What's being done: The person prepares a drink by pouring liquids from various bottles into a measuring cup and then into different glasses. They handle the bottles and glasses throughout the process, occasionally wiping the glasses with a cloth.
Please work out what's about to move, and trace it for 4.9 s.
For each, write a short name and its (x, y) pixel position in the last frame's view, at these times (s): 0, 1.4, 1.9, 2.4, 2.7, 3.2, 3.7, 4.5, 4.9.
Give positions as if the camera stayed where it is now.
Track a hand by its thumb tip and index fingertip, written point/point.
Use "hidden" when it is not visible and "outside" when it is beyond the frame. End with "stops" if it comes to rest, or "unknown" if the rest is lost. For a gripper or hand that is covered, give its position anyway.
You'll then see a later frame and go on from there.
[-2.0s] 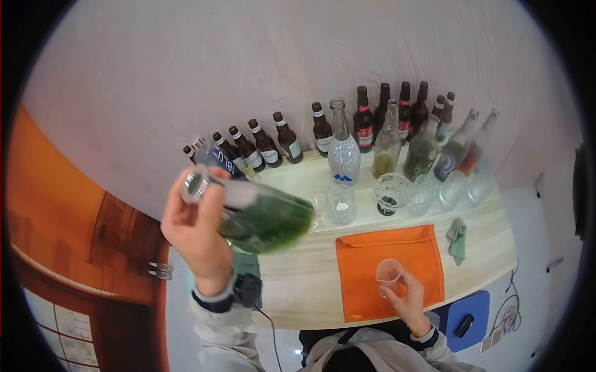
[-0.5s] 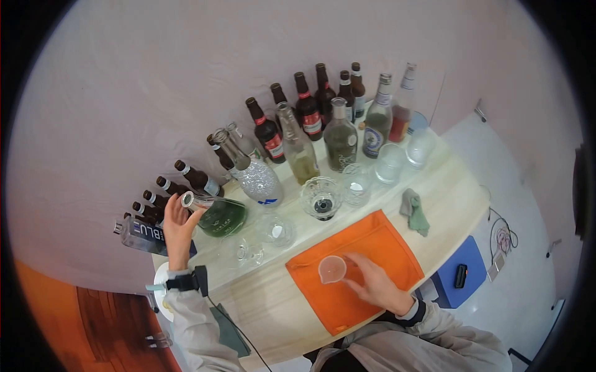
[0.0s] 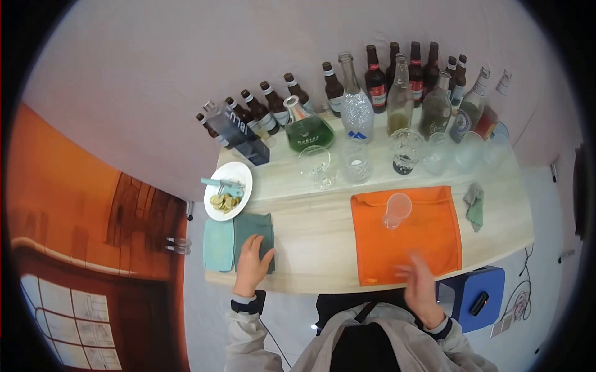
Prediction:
clear plastic measuring cup: (397, 210) (397, 210) (397, 210) (397, 210) (397, 210) (397, 210) (348, 214) (266, 162) (267, 162)
dark green cloth: (254, 239) (288, 270) (278, 240) (271, 241) stops
textured clear glass tumbler: (496, 149) (496, 149) (496, 149) (496, 149) (496, 151) (470, 212) (430, 235) (431, 235) (427, 233)
left hand: (269, 250)/(261, 238) (276, 281)/(277, 277) (272, 254)/(260, 242) (277, 255)/(269, 239) (283, 255)/(273, 238) (337, 238)/(329, 214) (354, 221)/(345, 201) (278, 173)/(265, 169) (348, 217)/(344, 200)
right hand: (406, 273)/(406, 256) (284, 306)/(274, 281) (380, 305)/(370, 293) (497, 184)/(513, 168) (490, 154)/(502, 145) (462, 227)/(481, 202) (419, 252)/(440, 223) (421, 253)/(442, 224) (416, 248)/(445, 224)

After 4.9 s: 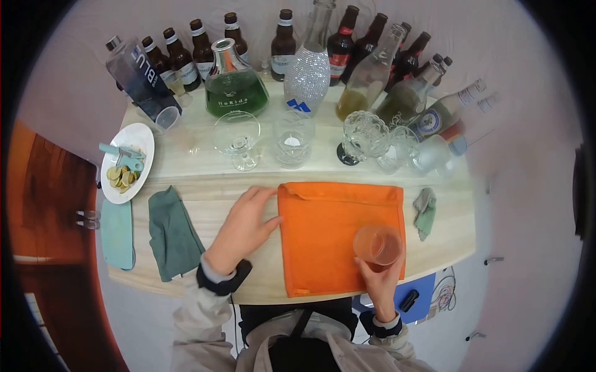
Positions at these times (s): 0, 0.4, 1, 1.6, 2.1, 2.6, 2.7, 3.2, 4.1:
textured clear glass tumbler: (377, 246) (373, 244) (354, 244) (372, 243) (353, 232) (387, 243) (390, 245) (463, 227) (458, 163)
left hand: (275, 215)/(271, 192) (284, 200)/(284, 178) (284, 210)/(283, 182) stops
right hand: (358, 257)/(396, 234) (368, 260)/(391, 230) (352, 260)/(368, 230) (368, 257)/(386, 229) (366, 253)/(359, 212) (386, 261)/(398, 216) (388, 265)/(403, 223) (442, 242)/(468, 216) (448, 166)/(464, 160)

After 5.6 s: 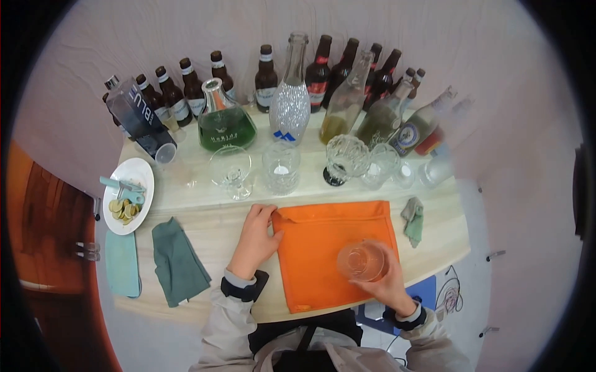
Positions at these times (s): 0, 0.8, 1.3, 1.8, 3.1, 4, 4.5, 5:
orange towel: (336, 255) (336, 255) (336, 255) (336, 255) (336, 255) (374, 247) (361, 251) (361, 251)
textured clear glass tumbler: (362, 261) (362, 256) (365, 258) (372, 249) (392, 262) (366, 272) (367, 282) (367, 269)
right hand: (353, 280)/(372, 241) (362, 269)/(373, 246) (362, 275)/(371, 242) (379, 268)/(374, 239) (391, 278)/(401, 245) (347, 284)/(375, 254) (354, 302)/(385, 265) (353, 289)/(383, 251)

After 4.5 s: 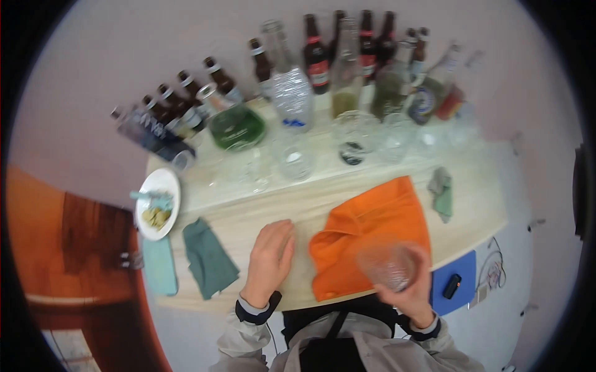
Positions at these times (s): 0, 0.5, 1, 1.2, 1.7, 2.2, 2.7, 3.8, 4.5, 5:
small light green and grey cloth: (441, 193) (441, 193) (441, 193) (441, 193) (438, 203) (393, 241) (387, 242) (383, 233) (382, 220) (382, 220)
textured clear glass tumbler: (389, 266) (389, 251) (392, 255) (373, 260) (363, 235) (376, 268) (366, 252) (331, 249) (444, 143) (435, 131)
left hand: (289, 241)/(288, 228) (213, 263)/(209, 258) (331, 284)/(321, 249) (380, 288)/(364, 241) (371, 263)/(354, 220) (367, 286)/(367, 242) (367, 275)/(358, 230) (337, 275)/(319, 230) (343, 260)/(343, 232) (326, 241)/(327, 231)
right hand: (376, 287)/(407, 246) (375, 273)/(406, 231) (372, 279)/(408, 235) (370, 288)/(394, 241) (435, 223)/(437, 210) (394, 233)/(385, 234) (388, 263)/(389, 248) (401, 241)/(407, 231) (429, 155)/(456, 131) (424, 140)/(449, 117)

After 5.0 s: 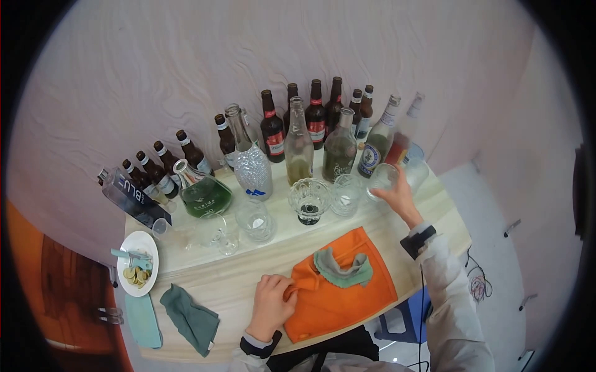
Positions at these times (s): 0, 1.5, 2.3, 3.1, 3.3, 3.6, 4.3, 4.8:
small light green and grey cloth: (343, 270) (343, 270) (333, 277) (323, 300) (328, 293) (323, 292) (327, 303) (334, 288)
cut-pattern clear glass: (345, 195) (312, 295) (309, 288) (308, 297) (308, 292) (307, 284) (305, 308) (304, 293)
left hand: (293, 292)/(292, 284) (317, 312)/(300, 280) (315, 300)/(291, 275) (310, 310)/(305, 283) (313, 309)/(299, 280) (313, 299)/(291, 273) (319, 325)/(303, 287) (305, 311)/(298, 283)
right hand: (373, 191)/(395, 165) (327, 309)/(333, 273) (340, 285)/(344, 277) (323, 286)/(318, 274) (333, 275)/(324, 273) (328, 298)/(333, 279) (328, 293)/(310, 280) (333, 299)/(328, 284)

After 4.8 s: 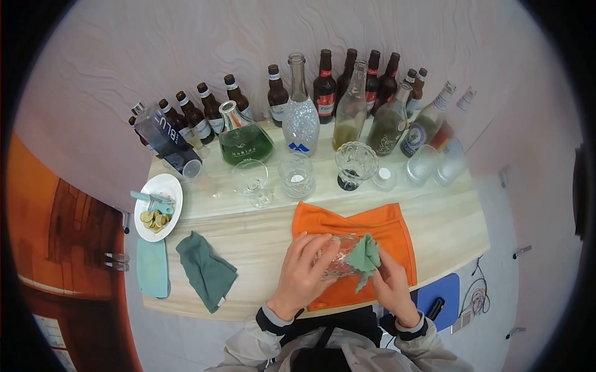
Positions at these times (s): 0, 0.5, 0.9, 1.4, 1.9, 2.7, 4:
small light green and grey cloth: (364, 259) (351, 289) (357, 266) (368, 268) (368, 268) (368, 268) (380, 260)
cut-pattern clear glass: (339, 257) (329, 276) (334, 274) (351, 263) (391, 171) (375, 168) (375, 168)
crystal goblet with dark base: (355, 165) (355, 165) (355, 165) (355, 165) (355, 165) (355, 165) (332, 247)
left hand: (334, 276)/(337, 245) (332, 298)/(331, 253) (335, 297)/(329, 254) (356, 284)/(345, 240) (335, 279)/(325, 253) (325, 277)/(319, 260) (334, 266)/(314, 231)
right hand: (365, 268)/(362, 252) (356, 298)/(345, 282) (359, 279)/(350, 254) (350, 288)/(367, 234) (390, 179)/(415, 150) (354, 184)/(372, 135) (374, 279)/(376, 265)

